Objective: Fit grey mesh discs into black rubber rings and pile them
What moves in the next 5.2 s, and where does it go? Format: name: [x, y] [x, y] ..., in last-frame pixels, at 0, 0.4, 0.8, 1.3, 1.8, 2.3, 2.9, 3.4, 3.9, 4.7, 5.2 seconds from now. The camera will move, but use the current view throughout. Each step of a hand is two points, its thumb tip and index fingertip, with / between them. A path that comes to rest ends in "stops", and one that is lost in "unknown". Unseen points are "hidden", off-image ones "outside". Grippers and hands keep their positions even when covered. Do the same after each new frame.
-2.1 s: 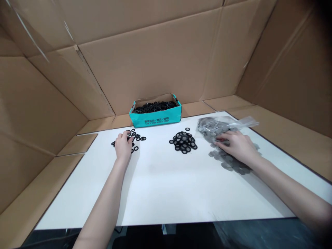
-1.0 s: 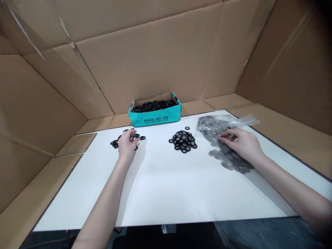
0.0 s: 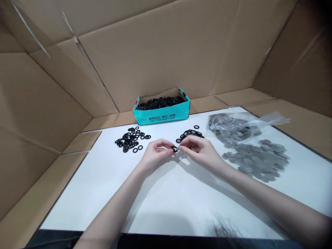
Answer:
black rubber ring: [174, 149] [182, 155] [182, 156] [178, 154] [178, 156] [178, 157] [178, 157] [178, 153] [179, 155] stops
grey mesh disc: [178, 148] [182, 153] [182, 154] [178, 153] [178, 155] [178, 156] [178, 156] [178, 152] [179, 155] stops
left hand: [176, 151]/[173, 148] [183, 158]/[179, 153] [183, 157]/[178, 154] [180, 153]/[177, 147] [177, 155]/[181, 151] [175, 157]/[179, 148] [175, 157]/[181, 150] [177, 152]/[177, 146] [178, 155]/[180, 151] [176, 158]/[181, 153] [178, 157]/[180, 154]
right hand: [178, 147]/[180, 149] [182, 150]/[184, 155] [181, 151]/[186, 158] [180, 154]/[181, 157] [182, 156]/[183, 158] [182, 157]/[184, 160] [183, 157]/[184, 159] [182, 153]/[182, 155] [182, 154]/[185, 157] [181, 154]/[181, 156] [182, 155]/[186, 159]

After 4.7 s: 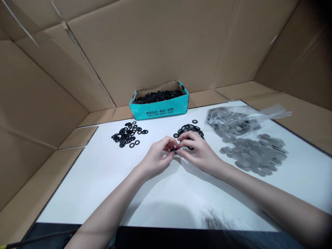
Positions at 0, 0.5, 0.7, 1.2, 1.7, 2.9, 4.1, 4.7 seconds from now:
left hand: [172, 153]/[177, 148] [175, 152]/[177, 149] [175, 154]/[175, 151] [175, 154]/[176, 150] [174, 154]/[177, 152] [174, 154]/[175, 152] [177, 154]/[177, 149] [182, 157]/[179, 145]

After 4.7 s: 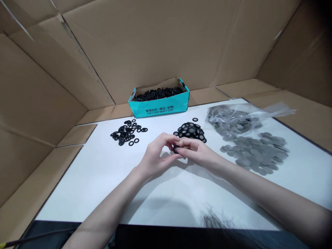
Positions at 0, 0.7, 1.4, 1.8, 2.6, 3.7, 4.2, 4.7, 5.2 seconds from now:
black rubber ring: [176, 149] [177, 149] [185, 133] hidden hidden hidden hidden hidden hidden
grey mesh disc: [176, 149] [177, 149] [185, 133] hidden hidden hidden hidden hidden hidden
black rubber ring: hidden hidden hidden hidden hidden [140, 132] [160, 139] [174, 145] [174, 152]
grey mesh disc: hidden hidden hidden hidden hidden hidden [192, 137] [174, 143] [174, 150]
left hand: [182, 155]/[179, 143] [182, 154]/[182, 143] [167, 142]/[172, 129] [142, 126]/[143, 118] [138, 133]/[140, 133] [141, 133]/[143, 133] [162, 139]/[162, 137] [176, 149]/[175, 141] [177, 149]/[176, 142]
right hand: [175, 149]/[176, 154] [176, 150]/[174, 152] [186, 137]/[186, 138] [194, 125]/[197, 122] [226, 121]/[225, 127] [241, 132]/[234, 132] [191, 136]/[194, 139] [174, 142]/[177, 144] [175, 147]/[179, 155]

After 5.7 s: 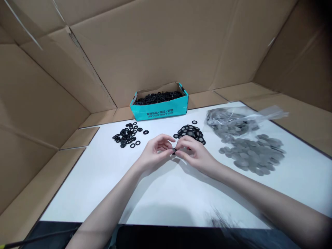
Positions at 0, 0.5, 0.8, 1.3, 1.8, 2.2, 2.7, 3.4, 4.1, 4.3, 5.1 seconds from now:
left hand: [176, 151]/[174, 143] [175, 156]/[176, 150] [176, 156]/[175, 147] [173, 156]/[176, 152] [172, 155]/[176, 150] [176, 151]/[174, 146] [176, 154]/[174, 151] stops

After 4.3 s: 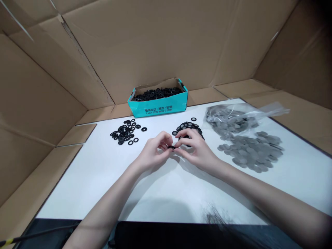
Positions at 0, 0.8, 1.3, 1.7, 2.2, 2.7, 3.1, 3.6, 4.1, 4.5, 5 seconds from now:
left hand: [173, 150]/[172, 146] [172, 151]/[172, 147] [170, 153]/[174, 151] [173, 147]/[173, 144] [172, 153]/[175, 151] [178, 152]/[176, 140] [182, 153]/[176, 141] [175, 149]/[174, 141] [175, 149]/[174, 142] [178, 149]/[174, 138] [183, 154]/[177, 140]

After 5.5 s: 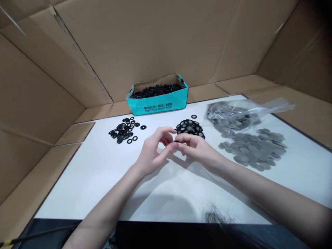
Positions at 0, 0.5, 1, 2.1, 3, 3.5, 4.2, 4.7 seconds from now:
left hand: [177, 145]/[177, 136] [173, 143]/[169, 136] [179, 150]/[180, 140] [180, 153]/[181, 137] [174, 145]/[177, 136] [173, 146]/[171, 140] [176, 145]/[172, 136] [174, 146]/[177, 136]

